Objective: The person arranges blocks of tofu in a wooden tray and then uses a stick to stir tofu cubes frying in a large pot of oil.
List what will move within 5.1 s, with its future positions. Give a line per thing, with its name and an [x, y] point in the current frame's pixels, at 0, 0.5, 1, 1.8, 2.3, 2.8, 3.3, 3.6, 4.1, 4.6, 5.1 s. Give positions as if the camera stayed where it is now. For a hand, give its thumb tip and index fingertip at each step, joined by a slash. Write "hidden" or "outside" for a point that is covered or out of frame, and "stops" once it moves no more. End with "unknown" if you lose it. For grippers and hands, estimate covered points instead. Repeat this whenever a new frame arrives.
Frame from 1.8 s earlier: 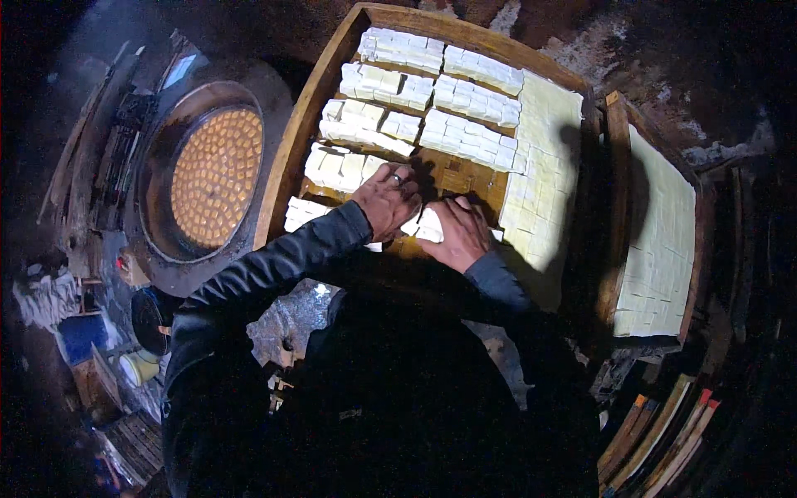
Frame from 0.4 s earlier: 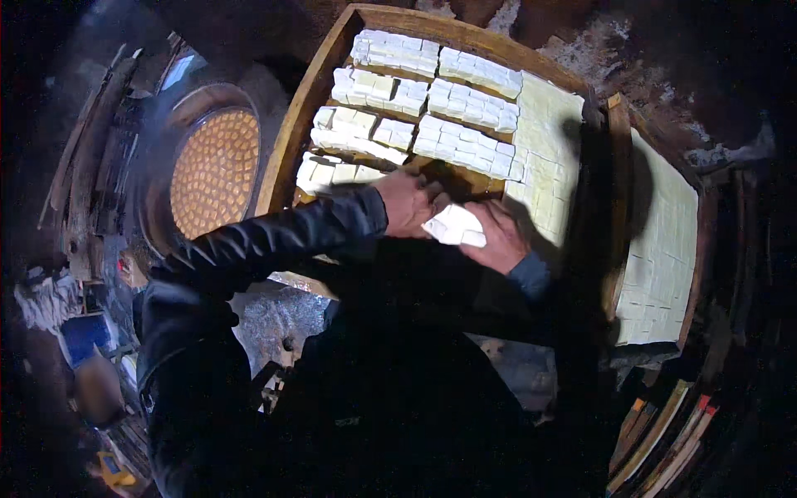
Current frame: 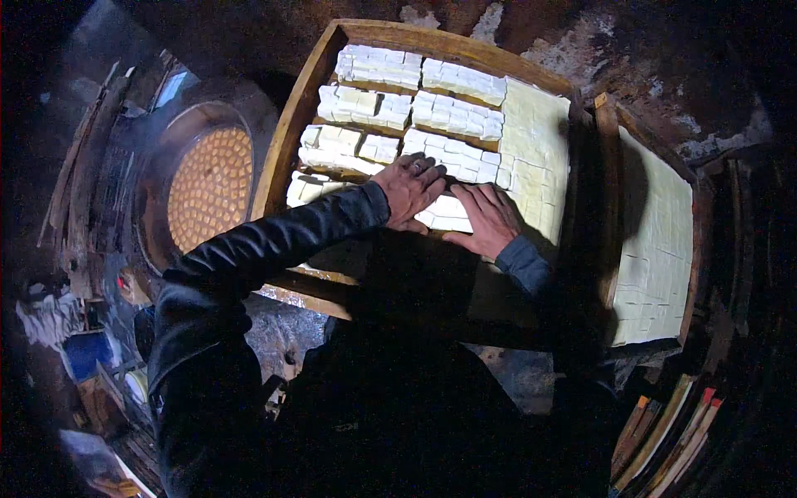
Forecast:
stack of white tofu blocks: [537, 106] [537, 106] [537, 106] [517, 105] [514, 103] [535, 98] [524, 111] [520, 110] [534, 116] stops
left hand: [426, 225]/[441, 180] [428, 228]/[437, 192] [512, 118]/[500, 98] [501, 89]/[500, 85] [495, 94]/[503, 89] [525, 94]/[542, 84] [506, 114]/[518, 100] [509, 101]/[510, 95] [536, 116]/[537, 103] [538, 125]/[533, 100] [543, 107]/[528, 105]
right hand: [449, 235]/[459, 189] [444, 230]/[454, 191] [554, 118]/[552, 100] [543, 105]/[538, 101] [542, 110]/[530, 94] [552, 110]/[544, 94] [545, 125]/[536, 106] [533, 109]/[534, 105] [542, 126]/[535, 111] [549, 136]/[541, 108] [555, 128]/[544, 114]

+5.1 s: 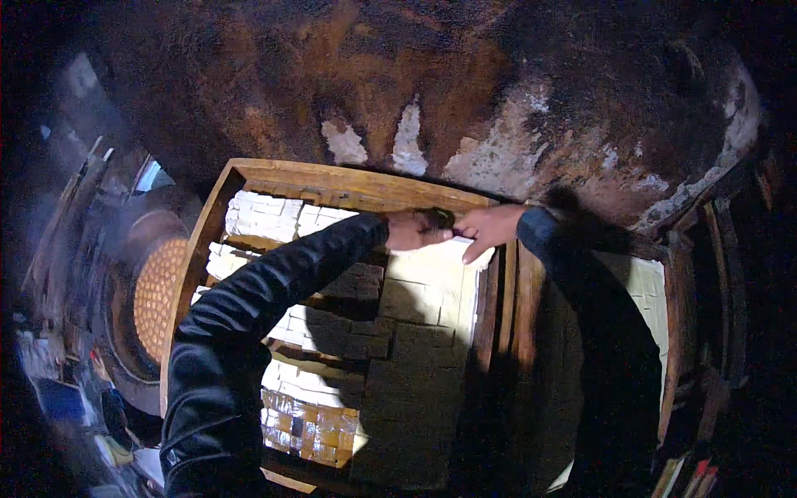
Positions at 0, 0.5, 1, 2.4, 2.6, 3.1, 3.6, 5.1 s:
stack of white tofu blocks: [445, 249] [441, 267] [445, 263] [343, 397] [321, 432] [310, 432] [323, 433] [298, 426]
left hand: [449, 239]/[439, 234] [450, 266]/[442, 248] [448, 285]/[450, 249] [325, 418]/[341, 382] [313, 444]/[320, 408] [310, 441]/[315, 405] [325, 445]/[329, 407] [290, 429]/[291, 402]
right hand: [466, 262]/[457, 242] [443, 274]/[452, 250] [457, 289]/[453, 257] [365, 427]/[367, 386] [334, 454]/[337, 411] [333, 442]/[324, 411] [351, 449]/[348, 411] [310, 437]/[308, 415]

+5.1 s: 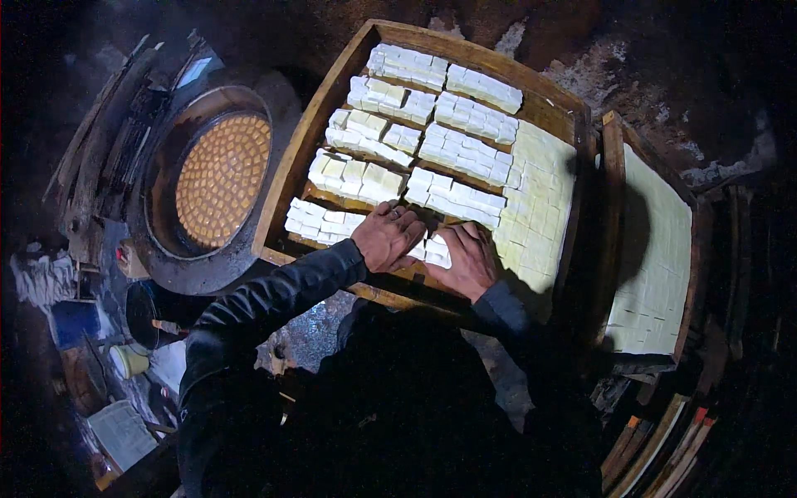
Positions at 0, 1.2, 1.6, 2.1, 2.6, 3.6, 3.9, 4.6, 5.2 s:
left hand: [410, 259]/[421, 226] [402, 265]/[416, 225] [422, 274]/[433, 232] [518, 174]/[516, 152] [540, 150]/[536, 141] [547, 152]/[535, 136] [555, 154]/[548, 135] [548, 168]/[539, 150] [559, 171]/[539, 151]
right hand: [434, 264]/[442, 236] [437, 279]/[447, 223] [452, 277]/[456, 233] [565, 174]/[566, 150] [547, 159]/[550, 152] [558, 164]/[546, 143] [563, 163]/[555, 142] [552, 176]/[552, 161] [552, 178]/[546, 153]

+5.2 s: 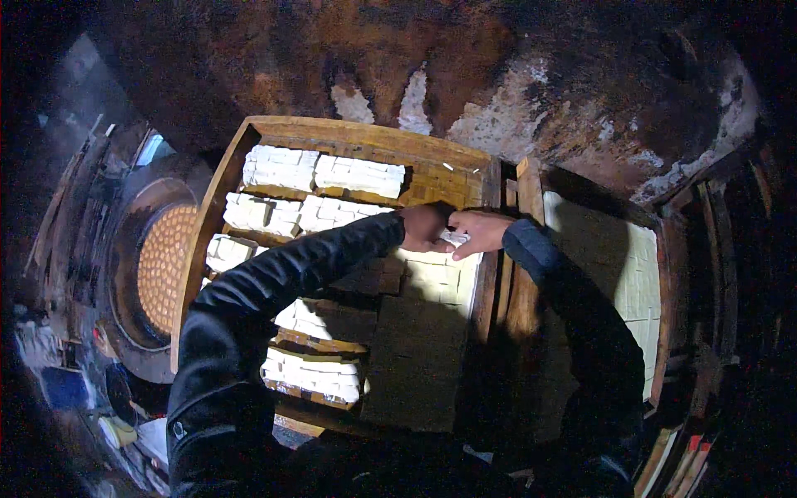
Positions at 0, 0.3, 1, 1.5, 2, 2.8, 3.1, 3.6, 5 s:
stack of white tofu blocks: [451, 238] [448, 242] [455, 239] [444, 263] [446, 264] [443, 281] [445, 277] [451, 207] [445, 215]
left hand: [455, 255]/[439, 230] [445, 256]/[447, 226] [458, 246]/[448, 227] [456, 259]/[444, 226] [451, 283]/[438, 246] [438, 302]/[437, 261] [441, 294]/[433, 256] [455, 230]/[442, 195] [432, 231]/[435, 192]
right hand: [455, 261]/[451, 226] [455, 260]/[453, 232] [464, 259]/[460, 235] [456, 272]/[452, 239] [457, 293]/[453, 244] [447, 302]/[456, 257] [450, 300]/[454, 253] [457, 237]/[460, 195] [456, 236]/[459, 198]

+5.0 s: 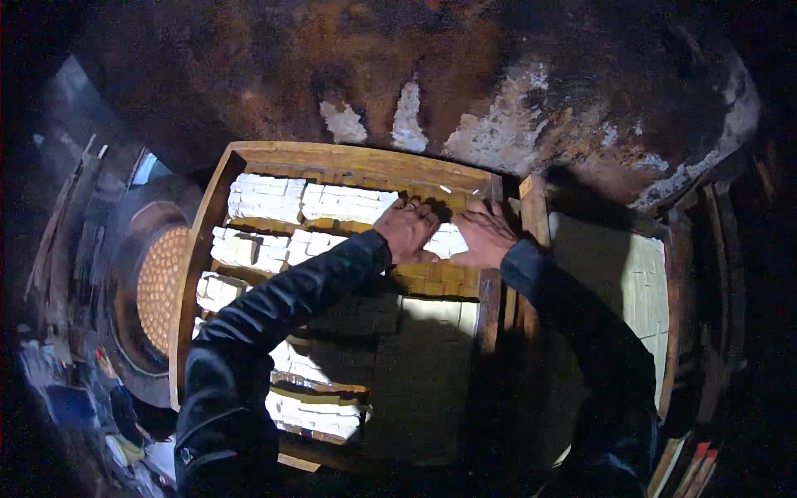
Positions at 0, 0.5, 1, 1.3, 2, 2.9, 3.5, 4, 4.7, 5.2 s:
stack of white tofu blocks: [445, 240] [435, 240] [422, 237] [436, 241] [442, 250] stops
stack of white tofu blocks: [438, 316] [438, 316] [438, 316] [438, 316] [432, 308] [437, 308] [436, 307] [445, 310] [437, 334] [432, 325]
left hand: [431, 260]/[433, 218] [418, 256]/[426, 212] [398, 257]/[411, 203] [412, 255]/[420, 211] [406, 293]/[406, 279] [429, 318]/[433, 292] [438, 317]/[432, 286] [445, 325]/[435, 297] [436, 345]/[428, 315] [434, 331]/[425, 294]
right hand: [456, 263]/[459, 222] [433, 263]/[441, 224] [419, 261]/[427, 218] [448, 257]/[455, 206] [459, 312]/[452, 295] [447, 318]/[440, 296] [463, 316]/[451, 292] [461, 324]/[454, 303] [439, 343]/[448, 320] [441, 339]/[441, 307]

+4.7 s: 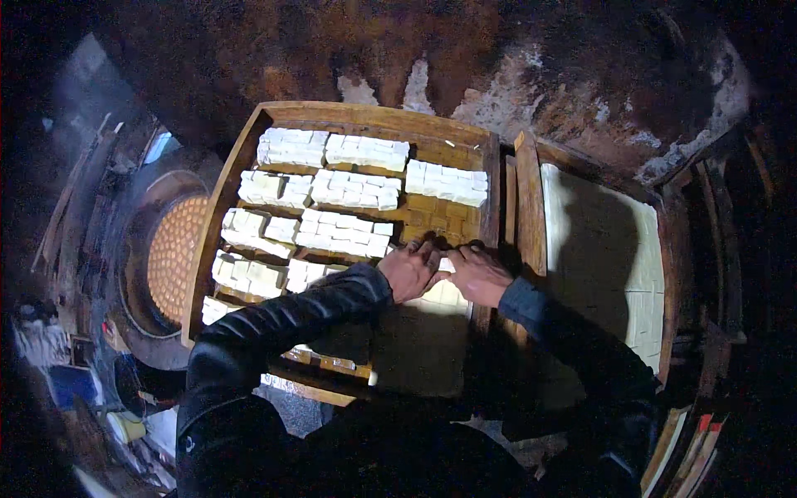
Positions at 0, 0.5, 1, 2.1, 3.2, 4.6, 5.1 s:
stack of white tofu blocks: [442, 268] [438, 260] [420, 255] [430, 256] [430, 258] [439, 255] [443, 260]
left hand: [441, 277]/[434, 252] [440, 264]/[431, 232] [387, 231]/[387, 220] [391, 247]/[394, 235] [411, 268]/[428, 239] [432, 267]/[435, 242] [441, 275]/[434, 240]
right hand: [444, 275]/[452, 257] [446, 273]/[446, 248] [431, 270]/[428, 243] [443, 271]/[440, 244] [435, 266]/[439, 238] [441, 269]/[445, 239] [462, 282]/[454, 251]

